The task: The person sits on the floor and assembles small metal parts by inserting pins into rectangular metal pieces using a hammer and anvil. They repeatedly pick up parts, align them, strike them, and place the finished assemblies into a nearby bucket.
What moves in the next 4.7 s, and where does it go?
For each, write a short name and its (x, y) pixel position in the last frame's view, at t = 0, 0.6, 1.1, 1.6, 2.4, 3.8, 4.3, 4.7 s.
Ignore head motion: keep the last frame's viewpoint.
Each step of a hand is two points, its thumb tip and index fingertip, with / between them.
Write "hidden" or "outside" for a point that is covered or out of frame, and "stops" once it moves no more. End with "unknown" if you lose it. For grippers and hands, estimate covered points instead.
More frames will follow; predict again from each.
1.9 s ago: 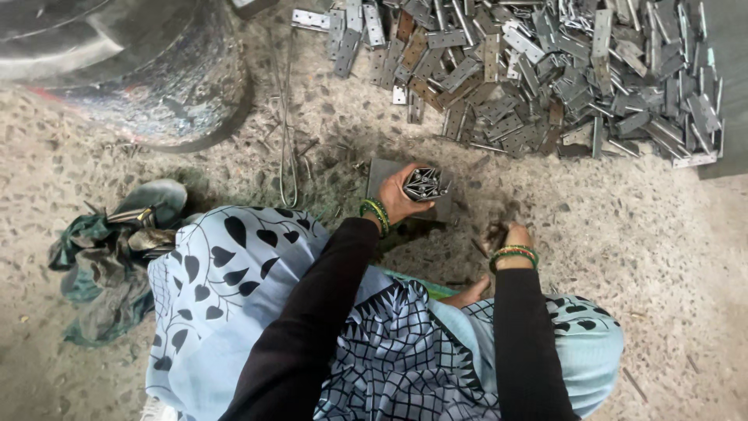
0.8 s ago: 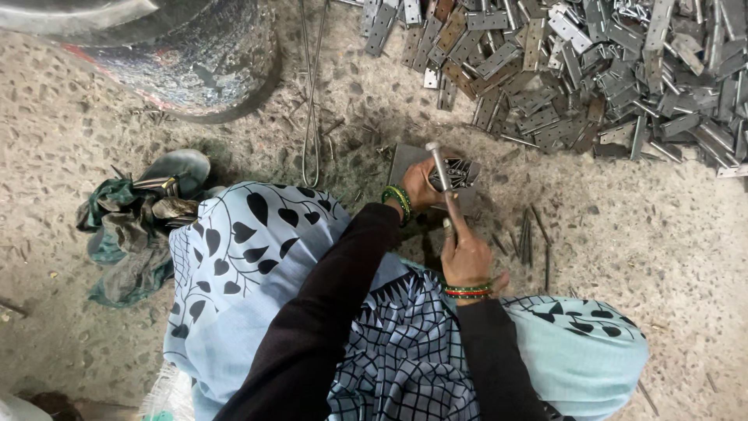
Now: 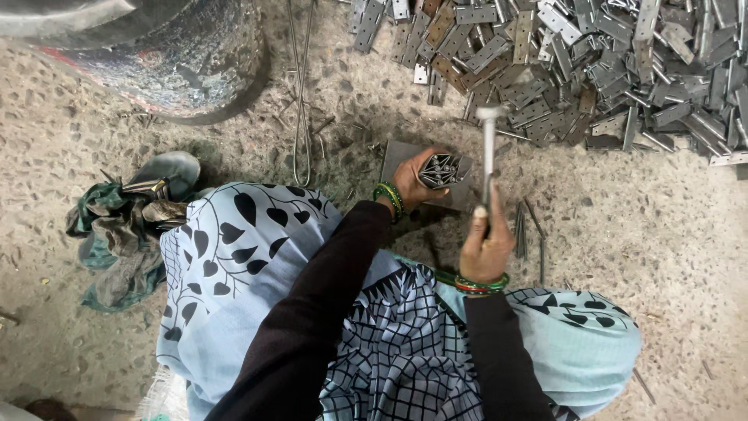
metal hammer: (487, 154) (469, 172) (515, 147) (517, 139) (474, 171) (522, 187) (581, 256) (566, 234)
bundle of metal hinges: (439, 171) (435, 172) (439, 170) (440, 169) (442, 169) (427, 154) (115, 13) hidden
left hand: (448, 195)/(449, 156) (448, 191)/(448, 152) (448, 193)/(448, 155) (447, 192)/(448, 156) (448, 189)/(449, 154) (439, 164)/(434, 145) outside outside
right hand: (480, 209)/(490, 183) (473, 208)/(482, 189) (500, 211)/(517, 186) (502, 205)/(518, 179) (474, 204)/(482, 181) (512, 213)/(520, 215) (525, 231)/(549, 240) (483, 218)/(505, 213)

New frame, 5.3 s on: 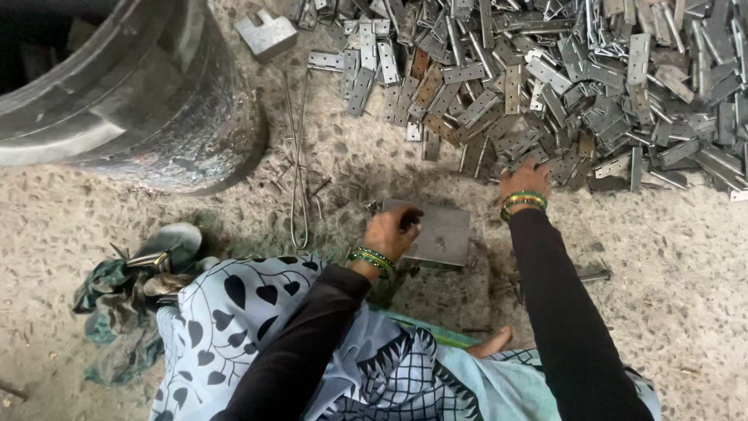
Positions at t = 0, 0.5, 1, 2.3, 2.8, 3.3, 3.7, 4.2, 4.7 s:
bundle of metal hinges: hidden (504, 162) (440, 227) (405, 215) (405, 211) (404, 208) (401, 216) (401, 218) (393, 216)
metal hinge: hidden hidden hidden hidden (491, 197) (491, 190) (469, 205) (436, 228) (421, 230)
left hand: (416, 223)/(415, 210) (419, 223)/(420, 210) (421, 227)/(417, 213) (407, 203)/(385, 205) (421, 203)/(394, 207) (422, 209)/(412, 206) (416, 211)/(410, 211) (428, 226)/(419, 223) (423, 222)/(407, 228)
right hand: (508, 169)/(533, 161) (494, 178)/(521, 155) (455, 231)/(452, 222) (478, 196)/(509, 201) (497, 206)/(511, 201) (493, 190)/(495, 186) (471, 223)/(474, 195) (433, 241)/(439, 221) (432, 231)/(436, 228)

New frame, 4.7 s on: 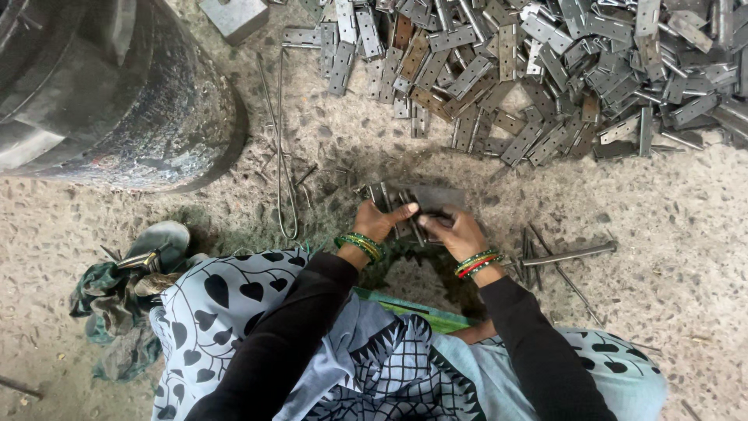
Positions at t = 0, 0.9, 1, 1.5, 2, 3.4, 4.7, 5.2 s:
bundle of metal hinges: (383, 203) (382, 190) (385, 188) (392, 191) (380, 203) stops
metal hinge: hidden hidden hidden (518, 187) (426, 213) (422, 196) (437, 203) hidden
left hand: (414, 209)/(400, 215) (392, 187)/(365, 197) (395, 188)/(387, 189) (405, 194)/(405, 193) (395, 194)/(373, 198) (393, 186)/(397, 193) (404, 196)/(369, 205) (405, 197)/(408, 205)
right hand: (423, 218)/(430, 213) (494, 153)/(520, 153) (524, 142)/(559, 138) (520, 188)/(524, 186) (437, 229)/(436, 201) (430, 209)/(432, 199) (449, 210)/(450, 221) (389, 238)/(401, 210)

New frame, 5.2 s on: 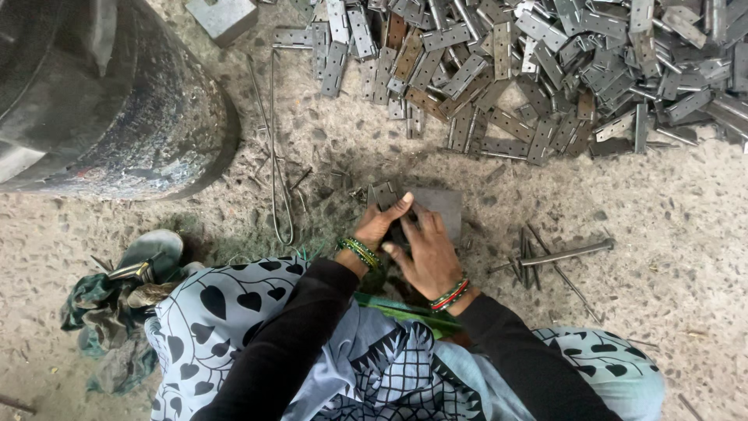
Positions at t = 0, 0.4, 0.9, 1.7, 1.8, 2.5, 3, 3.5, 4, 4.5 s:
metal hinge: hidden hidden hidden (515, 128) (515, 128) (515, 128) (499, 166) (442, 218) (437, 204) (428, 202)
left hand: (409, 200)/(411, 208) (406, 202)/(409, 203) (406, 206)/(405, 201) (405, 207)/(399, 205) (407, 207)/(399, 212) (414, 203)/(408, 194) (408, 197)/(408, 193) (400, 196)/(399, 197) stops
right hand: (392, 244)/(404, 214) (510, 137)/(530, 112) (504, 164)/(515, 140) (440, 233)/(445, 203) (443, 232)/(449, 209) (488, 148)/(503, 131) (498, 172)/(507, 167) (472, 208)/(456, 215) (441, 218)/(452, 217) (442, 205)/(443, 197)

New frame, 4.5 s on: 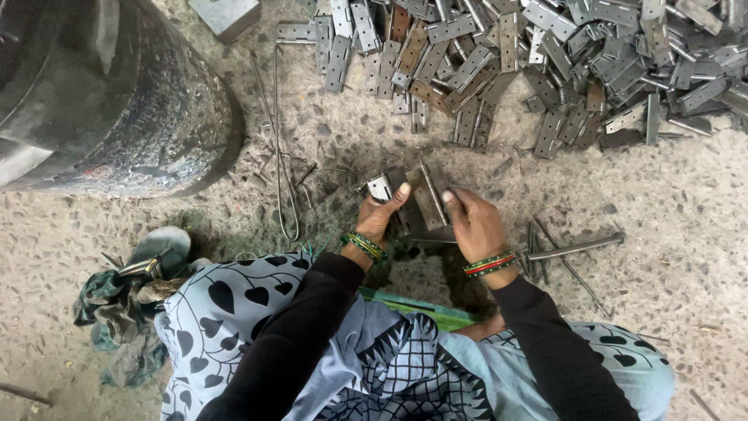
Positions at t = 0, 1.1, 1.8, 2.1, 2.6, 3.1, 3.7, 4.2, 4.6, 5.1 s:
bundle of metal hinges: (387, 199) (395, 197) (389, 200) (384, 196) (394, 203) (387, 197) (385, 204) (387, 206) (397, 213) (387, 195)
metal hinge: (548, 134) (511, 167) (440, 190) (406, 208) hidden hidden hidden hidden hidden hidden
metal hinge: hidden hidden hidden hidden hidden (495, 117) (448, 209) (448, 193) (426, 214) (408, 197)
left hand: (406, 191)/(401, 192) (415, 194)/(409, 189) (412, 198)/(406, 195) (392, 190)/(399, 183) (404, 196)/(403, 189) (400, 186)/(397, 182) (401, 187)/(398, 185) (406, 194)/(400, 193) (415, 206)/(413, 200) (392, 191)/(403, 187)
right hand: (444, 198)/(446, 190) (495, 202)/(515, 171) (458, 208)/(467, 188) (400, 235)/(412, 191) (451, 158)/(465, 154) (492, 128)/(497, 128) (450, 226)/(460, 204) (462, 200)/(470, 191) (441, 209)/(440, 202) (401, 228)/(409, 204)

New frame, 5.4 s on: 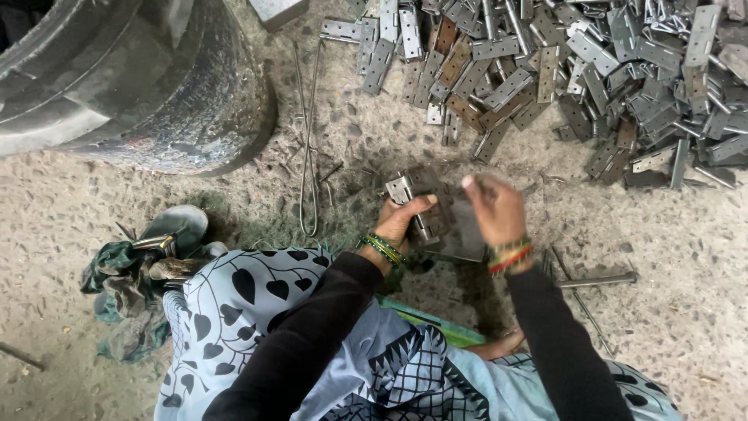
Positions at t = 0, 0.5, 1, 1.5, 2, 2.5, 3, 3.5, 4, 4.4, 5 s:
metal hammer: (590, 281) (590, 281) (590, 281) (590, 281) (590, 281) (590, 281) (590, 281) (594, 294) (697, 389) (477, 286) (535, 273)
bundle of metal hinges: (413, 206) (407, 203) (415, 212) (414, 214) (410, 212) (410, 211) (403, 205) (434, 220) (427, 220) (434, 220) (404, 203)
metal hinge: (489, 141) (504, 155) (526, 219) (487, 211) (442, 220) (448, 217) (476, 223) (466, 234) stops
left hand: (428, 203)/(428, 194) (425, 197)/(422, 193) (433, 205)/(430, 199) (435, 206)/(429, 198) (434, 210)/(429, 200) (433, 206)/(425, 204) (428, 200)/(415, 197) (444, 245)/(445, 205) (437, 241)/(437, 206) (437, 239)/(436, 204) (420, 226)/(415, 194)
right hand: (466, 186)/(469, 183) (504, 159)/(517, 159) (522, 222)/(504, 211) (488, 214)/(488, 233) (445, 232)/(455, 232) (457, 227)/(462, 224) (492, 229)/(500, 211) (555, 282)/(568, 273) (601, 307)/(583, 284) (495, 287)/(484, 278) (537, 251)/(521, 265)

